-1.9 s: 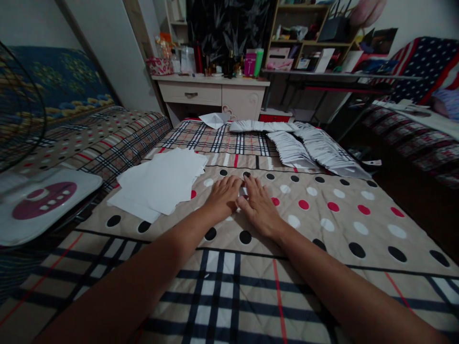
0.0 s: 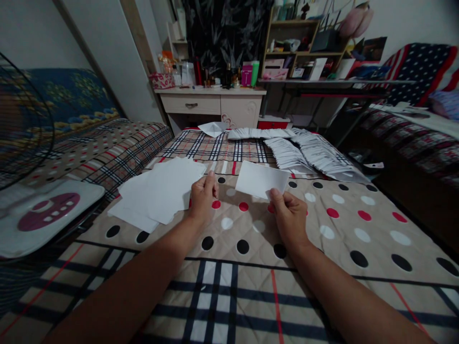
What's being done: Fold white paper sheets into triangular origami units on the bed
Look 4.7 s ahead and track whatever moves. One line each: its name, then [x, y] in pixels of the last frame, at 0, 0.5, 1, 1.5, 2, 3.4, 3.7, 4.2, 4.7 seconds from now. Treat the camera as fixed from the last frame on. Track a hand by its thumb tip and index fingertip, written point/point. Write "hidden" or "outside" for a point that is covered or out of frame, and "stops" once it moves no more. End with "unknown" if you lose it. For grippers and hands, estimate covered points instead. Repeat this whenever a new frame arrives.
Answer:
white paper sheet: [262, 181] [244, 192] [248, 195] [257, 188] [255, 199] [247, 196] [254, 194] [265, 184] [260, 188]
bunch of creased white paper sheets: [262, 181] [244, 192] [248, 195] [257, 188] [255, 199] [240, 182] [243, 181] [203, 161] hidden
right hand: [269, 191]/[269, 209] [243, 205]/[249, 209] [261, 191]/[263, 210] [288, 183]/[281, 199] [273, 184]/[266, 193] [260, 196]/[259, 193] [262, 195]/[261, 194] [290, 182]/[288, 183] [285, 183]/[283, 182]

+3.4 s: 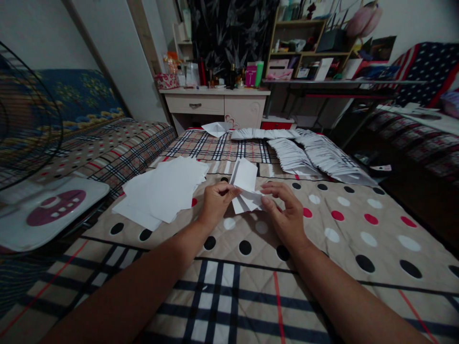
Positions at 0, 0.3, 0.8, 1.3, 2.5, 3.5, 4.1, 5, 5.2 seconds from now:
white paper sheet: [250, 196] [257, 194] [268, 185] [263, 188] [257, 202] [253, 187] [259, 203] [245, 224] [242, 223]
bunch of creased white paper sheets: [244, 182] [246, 181] [207, 160] hidden [180, 167] stops
left hand: [242, 188]/[239, 195] [241, 188]/[237, 196] [197, 165]/[196, 172] unknown
right hand: [263, 196]/[262, 194] [265, 195]/[264, 194] [294, 183]/[292, 184] [289, 184]/[287, 183] [277, 187]/[278, 180] [268, 191]/[274, 189] [272, 189]/[274, 179] [247, 208]/[248, 218] [245, 209]/[252, 223]

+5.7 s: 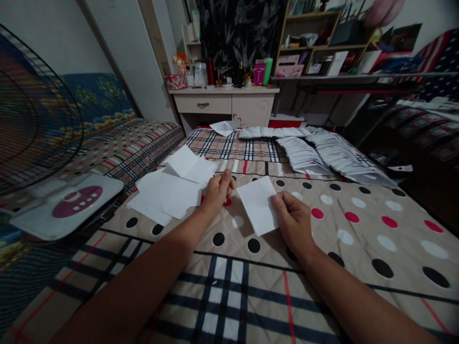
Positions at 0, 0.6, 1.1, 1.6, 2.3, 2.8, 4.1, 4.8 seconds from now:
white paper sheet: [259, 204] [259, 210] [258, 212] [258, 216] [248, 184] [256, 189] [257, 197] [255, 195]
left hand: [229, 169]/[231, 188] [249, 186]/[249, 193] [245, 186]/[251, 193] [246, 194]/[256, 191] [239, 183]/[228, 177] [232, 186]/[234, 173] [244, 206]/[245, 210] [245, 214]/[251, 214]
right hand: [273, 197]/[272, 211] [270, 197]/[272, 212] [269, 198]/[271, 212] [269, 199]/[272, 214] [287, 190]/[282, 188] [276, 210]/[262, 210] [287, 203]/[273, 201] [267, 207]/[267, 207]

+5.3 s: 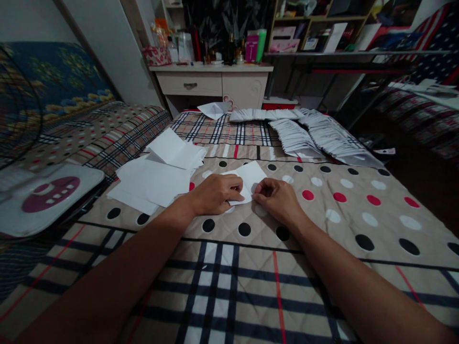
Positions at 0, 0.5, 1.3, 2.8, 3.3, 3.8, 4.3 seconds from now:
left hand: [236, 200]/[243, 202] [240, 191]/[236, 194] [240, 186]/[228, 188] [237, 180]/[227, 181] [242, 179]/[227, 177] [243, 190]/[240, 188] [240, 195]/[244, 196]
right hand: [255, 195]/[257, 195] [256, 196]/[257, 197] [257, 196]/[257, 198] [258, 201]/[251, 201] [258, 201]/[250, 200] [258, 200]/[250, 200] [277, 179]/[273, 174]

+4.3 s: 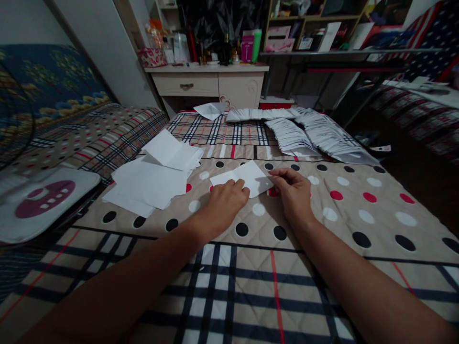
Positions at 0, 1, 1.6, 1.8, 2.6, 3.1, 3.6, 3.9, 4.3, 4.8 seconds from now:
left hand: [237, 195]/[242, 197] [237, 189]/[236, 189] [232, 186]/[236, 184] [232, 186]/[237, 184] [235, 189]/[237, 182] [235, 179]/[233, 172] [238, 175]/[233, 174] [237, 176]/[235, 175] [238, 175]/[232, 171] [240, 197]/[238, 193]
right hand: [274, 178]/[270, 173] [264, 190]/[250, 194] [251, 202]/[240, 194] [250, 203]/[238, 195] [249, 204]/[237, 197] [250, 204]/[237, 197] [251, 204]/[237, 198] [250, 205]/[237, 199] [251, 205]/[238, 198] [268, 206]/[249, 191]

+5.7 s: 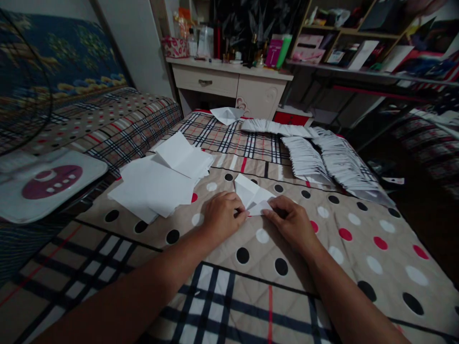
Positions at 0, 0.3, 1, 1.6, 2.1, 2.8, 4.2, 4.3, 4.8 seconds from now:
white paper sheet: [252, 196] [250, 194] [249, 194] [250, 192] [258, 193] [255, 198] [249, 207] stops
left hand: [246, 212]/[243, 215] [247, 212]/[243, 215] [246, 212]/[250, 200] [246, 212]/[256, 201] [241, 211]/[243, 210] [248, 213]/[251, 185] [246, 205]/[247, 190] stops
right hand: [264, 207]/[267, 210] [259, 201]/[263, 203] [260, 201]/[265, 204] [258, 202]/[265, 204] [246, 219]/[245, 195] [242, 232]/[254, 204] [259, 204]/[266, 189] stops

